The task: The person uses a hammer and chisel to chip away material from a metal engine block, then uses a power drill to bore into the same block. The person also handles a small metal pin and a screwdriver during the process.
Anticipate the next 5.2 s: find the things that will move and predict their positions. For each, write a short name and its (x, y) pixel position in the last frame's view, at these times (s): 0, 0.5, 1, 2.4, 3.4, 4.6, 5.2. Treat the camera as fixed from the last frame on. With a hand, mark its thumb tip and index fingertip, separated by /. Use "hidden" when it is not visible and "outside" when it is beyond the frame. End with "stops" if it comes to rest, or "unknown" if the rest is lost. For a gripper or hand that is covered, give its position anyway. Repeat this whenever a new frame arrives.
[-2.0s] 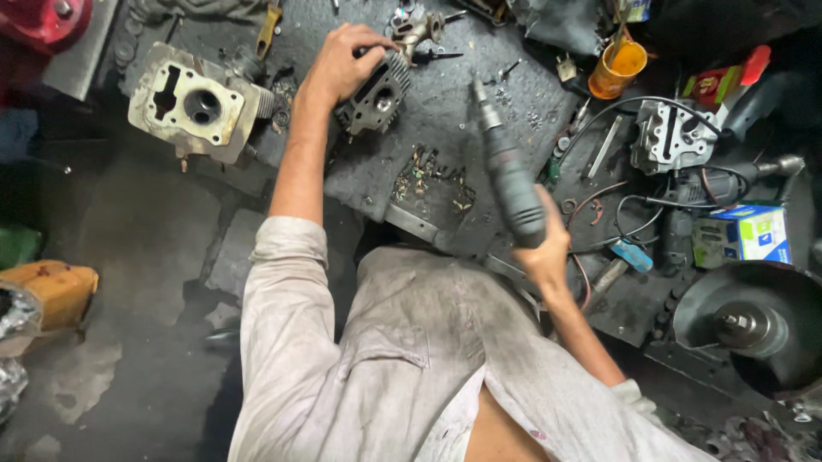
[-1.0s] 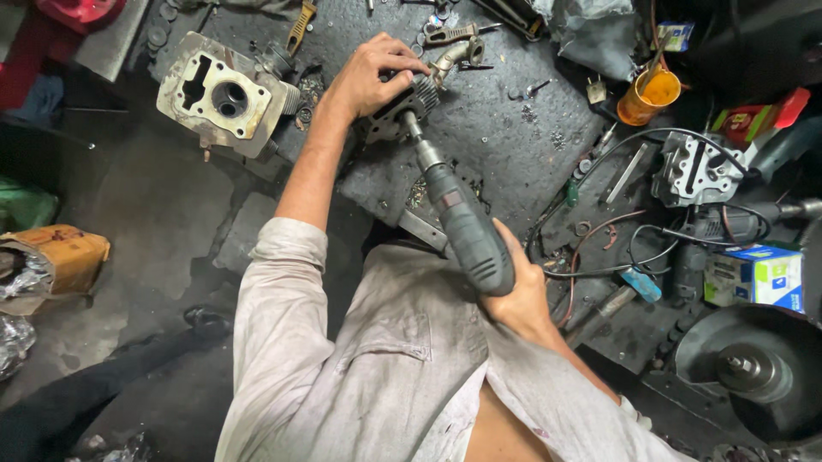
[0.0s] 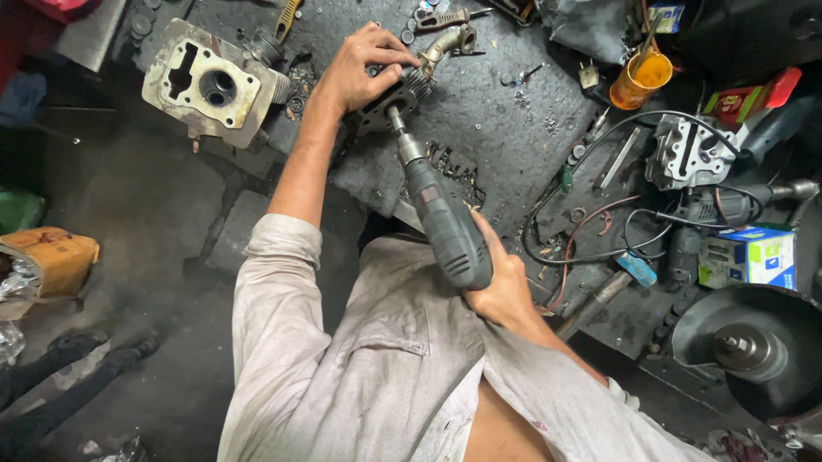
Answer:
grey corded power drill: (443, 221) (435, 198) (466, 201) (494, 200) (476, 209) (473, 208) (489, 191)
left hand: (396, 73)/(412, 61) (405, 41)/(417, 35) (404, 56)/(416, 49) (394, 86)/(413, 74) stops
right hand: (465, 274)/(478, 209) (459, 255)/(470, 186) (486, 265)/(493, 197) (523, 272)/(501, 240) (499, 275)/(496, 260) (492, 272)/(492, 244) (517, 262)/(501, 238)

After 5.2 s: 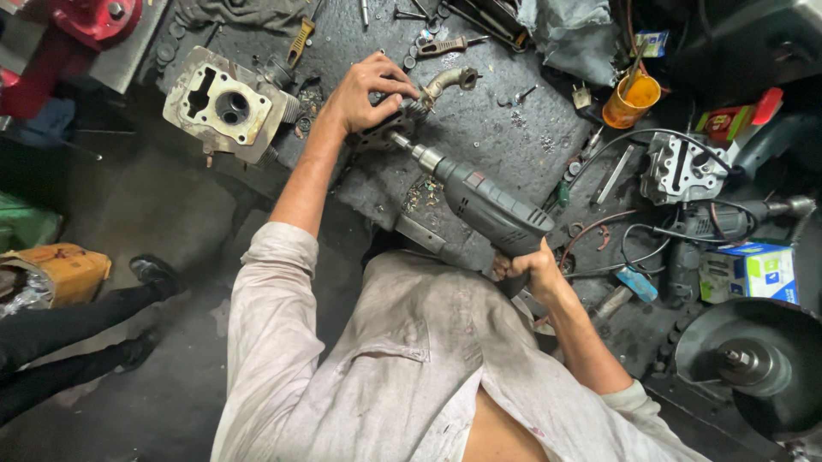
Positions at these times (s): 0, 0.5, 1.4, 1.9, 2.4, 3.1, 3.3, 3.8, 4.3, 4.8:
grey corded power drill: (488, 205) (435, 232) (511, 238) (530, 254) (518, 174) (547, 124) (529, 127) (515, 31) (413, 71) (455, 144)
small finned cylinder head with intake pipe: (387, 123) (390, 120) (377, 135) (392, 110) (396, 99) (398, 105) (397, 104) (400, 107) (397, 117) (397, 106)
left hand: (397, 104)/(412, 94) (398, 102)/(413, 93) (407, 35)/(388, 50) (363, 75)/(373, 53) (367, 69)/(369, 54) (368, 78)/(385, 60) (369, 84)/(390, 70) stops
right hand: (516, 275)/(500, 251) (457, 283)/(466, 218) (522, 309)/(515, 287) (539, 328)/(529, 296) (547, 248)/(533, 216) (602, 202)/(581, 164) (582, 199)/(565, 163) (607, 65)/(585, 50) (476, 73)/(469, 52) (515, 187)/(481, 113)

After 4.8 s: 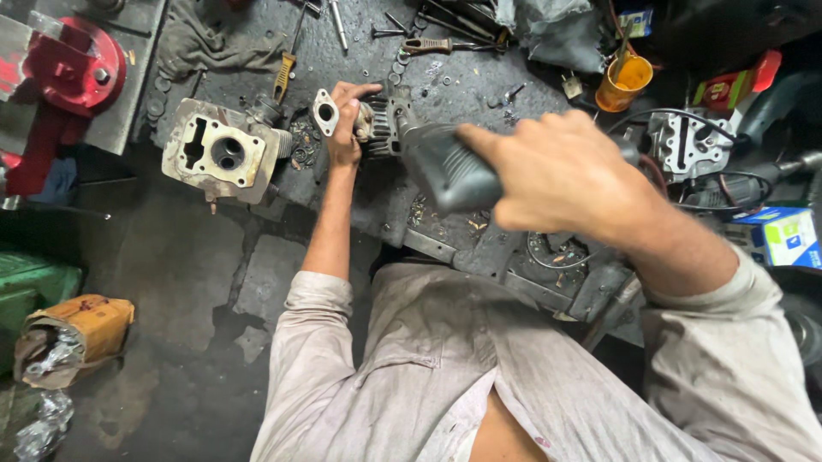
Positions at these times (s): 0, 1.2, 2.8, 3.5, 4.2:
grey corded power drill: (450, 164) (381, 84) (373, 121) (436, 229) (555, 210)
small finned cylinder head with intake pipe: (387, 124) (380, 135) (356, 115) (377, 119) (465, 137)
left hand: (354, 105)/(375, 91) (345, 86)/(364, 82) (346, 90)/(371, 86) (345, 95)/(369, 84) (406, 117)/(425, 103)
right hand: (516, 200)/(471, 129) (450, 80)/(454, 57) (430, 134)/(425, 91) (488, 287)/(469, 209) (563, 272)/(581, 225)

